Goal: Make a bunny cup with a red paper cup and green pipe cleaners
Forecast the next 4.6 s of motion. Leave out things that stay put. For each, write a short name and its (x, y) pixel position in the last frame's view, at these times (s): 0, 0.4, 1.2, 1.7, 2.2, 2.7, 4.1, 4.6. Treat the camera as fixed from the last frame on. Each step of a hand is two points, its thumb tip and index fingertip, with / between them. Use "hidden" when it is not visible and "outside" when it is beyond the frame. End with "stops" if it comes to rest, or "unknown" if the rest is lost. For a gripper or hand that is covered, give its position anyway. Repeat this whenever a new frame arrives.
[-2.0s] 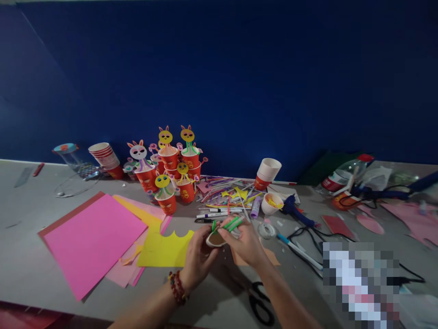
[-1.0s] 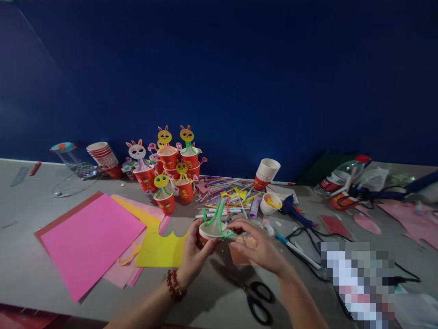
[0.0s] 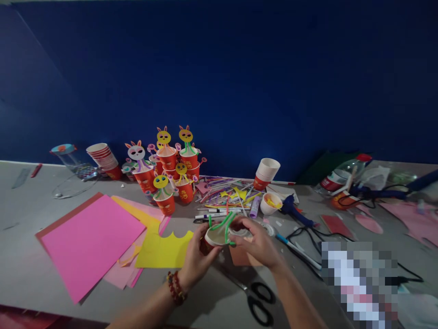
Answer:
left hand: (219, 245)/(210, 225) (224, 251)/(214, 226) (221, 254)/(215, 228) (212, 243)/(206, 225) (213, 244)/(208, 226) (213, 244)/(209, 226) (215, 241)/(207, 220) (217, 244)/(210, 223)
right hand: (230, 236)/(229, 227) (221, 230)/(220, 229) (222, 232)/(219, 231) (240, 247)/(230, 230) (234, 247)/(234, 246) (234, 247)/(234, 246) (233, 242)/(230, 229) (226, 245)/(222, 225)

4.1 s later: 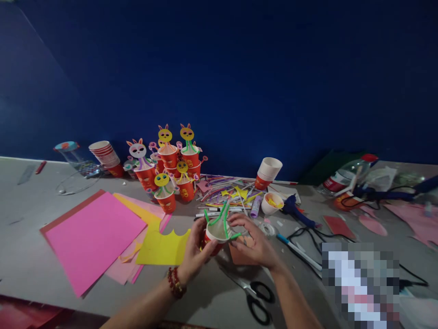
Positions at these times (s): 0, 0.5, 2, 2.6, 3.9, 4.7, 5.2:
red paper cup with green pipe cleaners: (216, 236) (215, 240) hidden (182, 226) (181, 229) (179, 228) (175, 228)
yellow paper with scalloped edge: (163, 248) (163, 248) (163, 248) (163, 248) (163, 248) (179, 254) (181, 275)
right hand: (233, 241)/(230, 228) (226, 244)/(222, 224) (236, 223)/(234, 213) (265, 213)/(262, 211) (258, 212)/(256, 211) (199, 298)/(190, 261) (212, 327)/(203, 295)

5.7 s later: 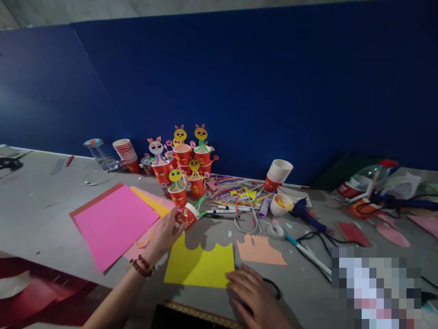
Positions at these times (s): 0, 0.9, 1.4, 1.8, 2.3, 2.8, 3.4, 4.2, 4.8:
clear tape roll: (275, 231) (275, 231) (275, 231) (275, 231) (275, 231) (275, 231) (274, 231) (266, 251) (268, 252)
left hand: (184, 222)/(181, 207) (186, 222)/(185, 207) (202, 246)/(209, 231) (163, 219)/(172, 223) (196, 276)/(212, 264) (180, 250)/(192, 244) (182, 239)/(191, 230) (256, 263)/(263, 247) (269, 261)/(270, 244)
right hand: (237, 303)/(226, 289) (244, 296)/(234, 284) (239, 295)/(228, 282) (238, 294)/(230, 280) (248, 277)/(238, 268) (272, 260)/(269, 248) (280, 237)/(274, 233) (276, 263)/(273, 245) (286, 269)/(280, 264)

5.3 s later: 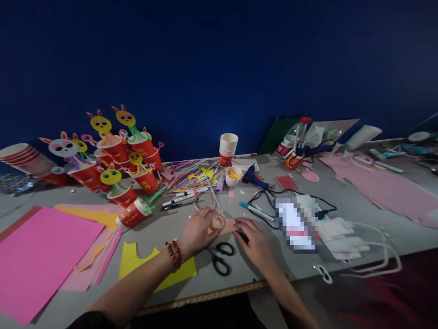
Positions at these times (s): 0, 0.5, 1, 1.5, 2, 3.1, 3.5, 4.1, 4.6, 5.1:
clear tape roll: (217, 222) (220, 222) (221, 222) (221, 223) (223, 223) (232, 215) stops
left hand: (219, 227)/(220, 214) (220, 230)/(221, 214) (223, 230)/(224, 215) (224, 230)/(225, 215) (226, 233)/(225, 215) (220, 254)/(226, 243) (184, 217)/(194, 194) (177, 219)/(186, 205) (161, 226)/(168, 221) (180, 275)/(184, 234)
right hand: (238, 230)/(234, 228) (238, 230)/(234, 228) (238, 231)/(233, 228) (238, 230)/(233, 228) (237, 231)/(233, 225) (200, 243)/(194, 224) (214, 201)/(216, 186) (204, 202)/(205, 182) (205, 238)/(203, 237) (210, 249)/(205, 249)

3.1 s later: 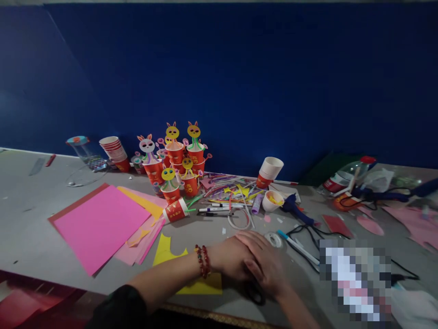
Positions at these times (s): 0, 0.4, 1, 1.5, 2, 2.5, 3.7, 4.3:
yellow paper with scalloped edge: (190, 274) (190, 274) (190, 274) (190, 274) (189, 267) (203, 254) (205, 250) (206, 247)
black-handled scissors: (253, 289) (253, 289) (253, 289) (253, 289) (243, 273) (252, 265) (257, 273) (257, 273)
left hand: (258, 279)/(263, 269) (238, 226)/(242, 207) (221, 226)/(230, 215) (202, 228)/(208, 226) (211, 285)/(219, 244) (227, 272)/(236, 250) (199, 266)/(207, 246) (193, 263)/(201, 243)
right hand: (244, 257)/(235, 237) (260, 220)/(262, 205) (247, 218)/(251, 199) (243, 255)/(240, 253) (245, 269)/(239, 268) (256, 266)/(250, 264) (271, 253)/(273, 237) (272, 249)/(275, 234)

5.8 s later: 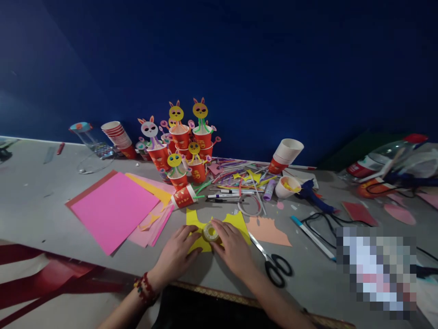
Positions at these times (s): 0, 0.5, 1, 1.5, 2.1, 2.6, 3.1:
yellow paper with scalloped edge: (216, 231) (216, 231) (216, 231) (216, 231) (218, 233) (218, 229) (218, 216)
clear tape roll: (211, 231) (211, 231) (211, 231) (212, 231) (269, 217) (281, 215) (281, 215)
left hand: (198, 245)/(203, 236) (196, 247)/(202, 233) (199, 248)/(207, 231) (204, 252)/(213, 238) (204, 250)/(209, 227) (204, 244)/(209, 236) (197, 213)/(200, 214)
right hand: (215, 239)/(209, 222) (215, 238)/(208, 222) (219, 240)/(211, 219) (219, 240)/(217, 215) (267, 220)/(271, 209) (267, 242)/(268, 246) (283, 269)/(283, 269)

